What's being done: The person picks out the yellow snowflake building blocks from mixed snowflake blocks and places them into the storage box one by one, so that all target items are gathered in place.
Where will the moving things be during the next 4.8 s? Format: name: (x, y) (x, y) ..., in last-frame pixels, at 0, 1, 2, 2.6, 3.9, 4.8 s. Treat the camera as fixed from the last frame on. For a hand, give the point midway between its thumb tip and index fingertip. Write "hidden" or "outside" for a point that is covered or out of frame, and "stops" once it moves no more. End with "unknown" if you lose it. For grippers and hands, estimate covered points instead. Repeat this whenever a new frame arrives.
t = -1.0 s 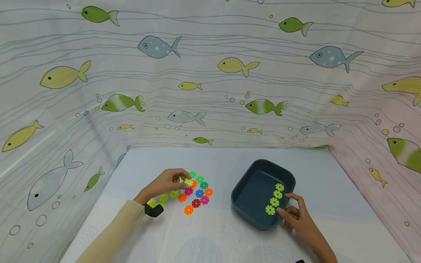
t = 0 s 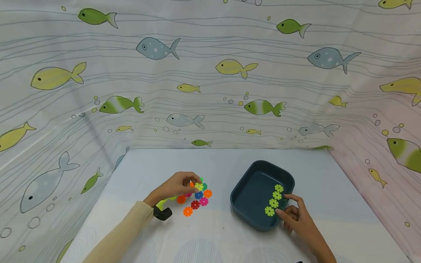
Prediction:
yellow snowflake block: (199, 187) (220, 187) (239, 190) (249, 189) (263, 201) (262, 216)
left hand: (195, 189) (216, 189) (236, 191) (246, 192) (262, 204) (262, 217)

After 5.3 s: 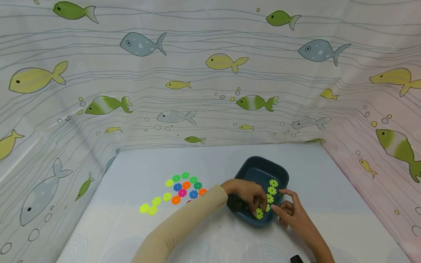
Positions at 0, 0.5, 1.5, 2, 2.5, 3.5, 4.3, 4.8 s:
left hand: (257, 215) (258, 214) (249, 189) (231, 186) (210, 184) (170, 180) (164, 183) (163, 184)

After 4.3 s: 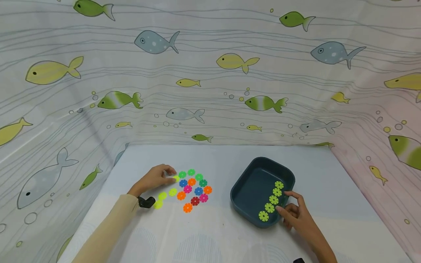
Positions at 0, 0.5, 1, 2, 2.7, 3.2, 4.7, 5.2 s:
yellow snowflake block: (176, 178) (174, 178) (173, 180) (179, 174) (189, 173) (197, 172) (221, 172) (234, 173)
left hand: (171, 179) (170, 180) (169, 180) (175, 176) (185, 176) (193, 175) (218, 174) (231, 174)

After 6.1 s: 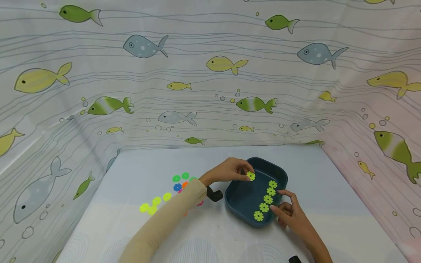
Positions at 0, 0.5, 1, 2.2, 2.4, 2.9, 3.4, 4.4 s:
yellow snowflake block: (251, 176) (259, 176) (265, 176) (264, 179) stops
left hand: (249, 178) (257, 178) (264, 177) (263, 180) (263, 181) (263, 181) (265, 181) (249, 180)

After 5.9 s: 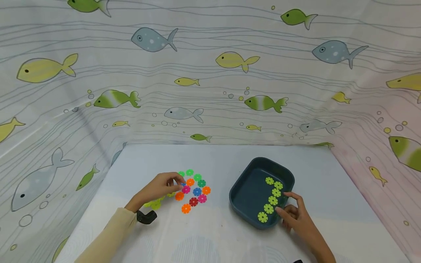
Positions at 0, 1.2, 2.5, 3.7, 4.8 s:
yellow snowflake block: (171, 194) (170, 192) (171, 187) (186, 180) (203, 175)
left hand: (179, 187) (168, 194) (170, 190) (184, 182) (200, 176)

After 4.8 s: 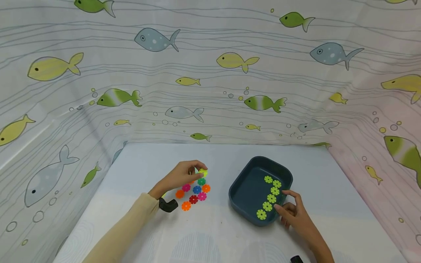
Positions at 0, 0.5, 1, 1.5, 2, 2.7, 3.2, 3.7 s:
yellow snowflake block: (203, 172) (211, 173) (220, 173) (230, 175) (241, 177) (258, 183) (262, 187) (265, 187)
left hand: (201, 174) (209, 175) (218, 176) (228, 178) (239, 180) (257, 186) (261, 188) (264, 188)

